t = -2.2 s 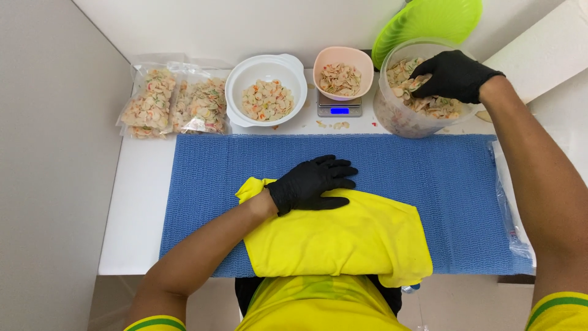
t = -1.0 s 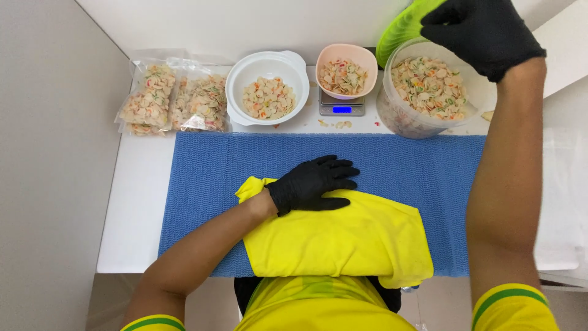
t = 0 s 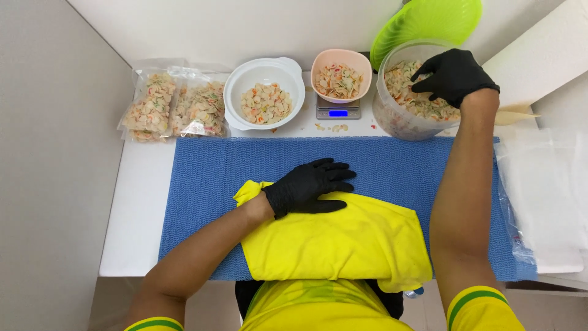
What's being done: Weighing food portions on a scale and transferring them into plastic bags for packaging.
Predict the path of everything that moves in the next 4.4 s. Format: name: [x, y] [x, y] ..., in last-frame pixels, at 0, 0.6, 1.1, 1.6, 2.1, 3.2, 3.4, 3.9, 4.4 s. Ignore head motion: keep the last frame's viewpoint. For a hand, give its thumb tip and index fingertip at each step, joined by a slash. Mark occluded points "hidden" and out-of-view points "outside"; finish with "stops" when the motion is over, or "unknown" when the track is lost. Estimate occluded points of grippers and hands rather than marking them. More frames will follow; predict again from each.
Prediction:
right hand: [415, 87]/[416, 78] [416, 73]/[421, 65] [404, 88]/[418, 68] [401, 103]/[399, 84] [426, 86]/[426, 76] [424, 77]/[437, 63] [403, 96]/[421, 67] [412, 91]/[420, 76] [426, 80]/[435, 66]

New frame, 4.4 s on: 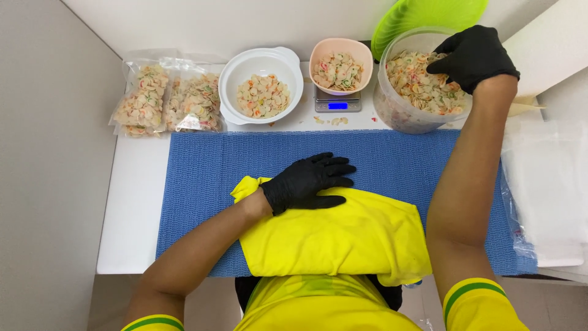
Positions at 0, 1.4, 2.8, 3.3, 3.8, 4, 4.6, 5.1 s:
right hand: [429, 70]/[439, 56] [414, 24]/[418, 23] [264, 97]/[260, 93] [326, 41]/[327, 17] [364, 2]/outside outside/[458, 15] [329, 124]/[320, 103] [333, 100]/[336, 97]

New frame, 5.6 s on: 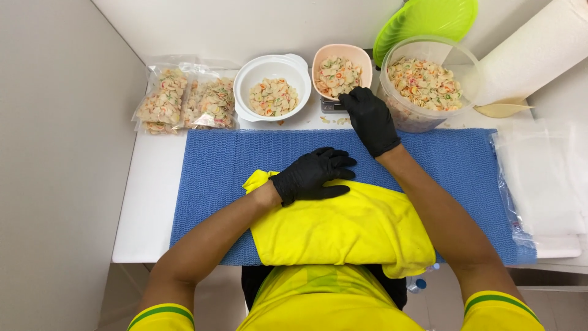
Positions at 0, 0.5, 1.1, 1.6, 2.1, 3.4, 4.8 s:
pink plastic bowl: [342, 72] [337, 83] [343, 133] [337, 142] stops
clear plastic bag: hidden hidden hidden hidden [540, 190] [354, 93] [316, 65]
left hand: [346, 191]/[353, 179] [352, 188]/[360, 171] [311, 139]/[316, 121] [318, 135]/[321, 117] [318, 135]/[324, 117] [340, 70]/[342, 77] [326, 74]/[321, 83]
right hand: [349, 102]/[342, 100] [346, 107]/[342, 108] [353, 165]/[347, 162] [344, 177]/[344, 162] [509, 160]/[551, 157] [380, 74]/[385, 83] [360, 70]/[341, 55]

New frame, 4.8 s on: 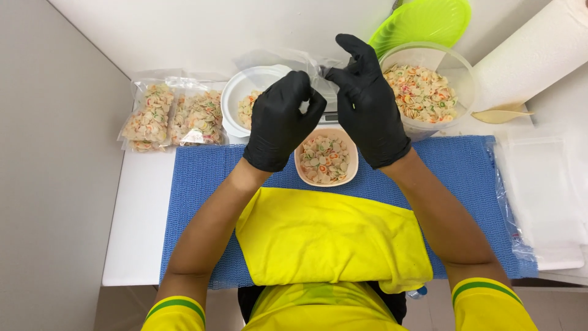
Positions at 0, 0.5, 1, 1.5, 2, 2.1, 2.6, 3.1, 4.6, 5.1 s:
clear plastic bag: [299, 81] [267, 55] [316, 100] [286, 116] [292, 115] [292, 114] [296, 109] [307, 104] [368, 134] [349, 153]
left hand: [309, 90]/[304, 100] [282, 84]/[272, 96] [327, 143]/[317, 40] [299, 127]/[310, 90] [274, 124]/[287, 107] [282, 125]/[297, 110] [272, 115]/[284, 105] [309, 127]/[307, 92] [335, 81]/[335, 44] [306, 138]/[304, 123]
right hand: [346, 84]/[324, 70] [317, 132]/[298, 120] [308, 107]/[319, 103] [320, 91]/[309, 87] [327, 99]/[315, 100] [322, 91]/[307, 95] [321, 106]/[318, 110] [313, 112]/[296, 108] [353, 159]/[354, 99] [329, 174]/[334, 113]

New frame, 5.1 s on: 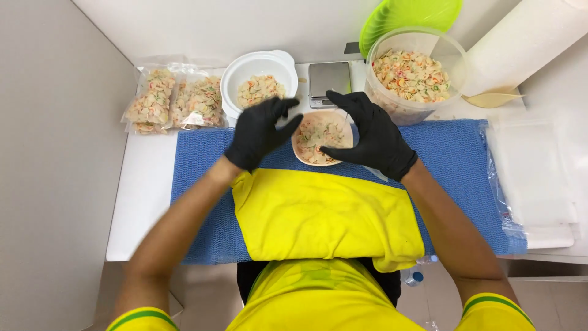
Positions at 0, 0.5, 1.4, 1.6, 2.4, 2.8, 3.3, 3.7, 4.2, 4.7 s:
left hand: [301, 119]/[299, 104] [287, 130]/[288, 114] [206, 191]/[181, 169] [237, 173]/[216, 147] [298, 123]/[296, 118] [310, 107]/[311, 95] [299, 138]/[297, 131] [308, 128]/[307, 123] [311, 120]/[314, 113] [305, 138]/[309, 126]

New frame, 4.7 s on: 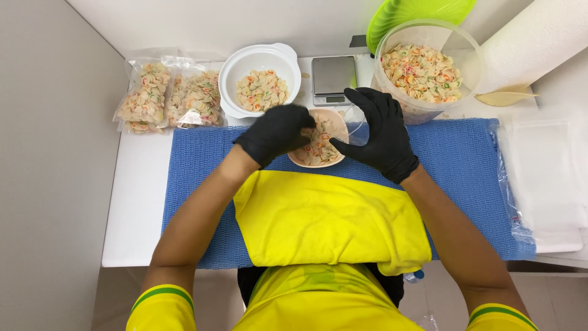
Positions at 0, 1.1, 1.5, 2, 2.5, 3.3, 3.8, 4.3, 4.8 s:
left hand: [309, 138]/[313, 125] [318, 109]/[323, 101] [306, 140]/[314, 133] [312, 112]/[316, 102] [306, 127]/[309, 125] [318, 142]/[314, 136] [323, 111]/[329, 105] [309, 133]/[312, 129] [312, 132]/[305, 124]

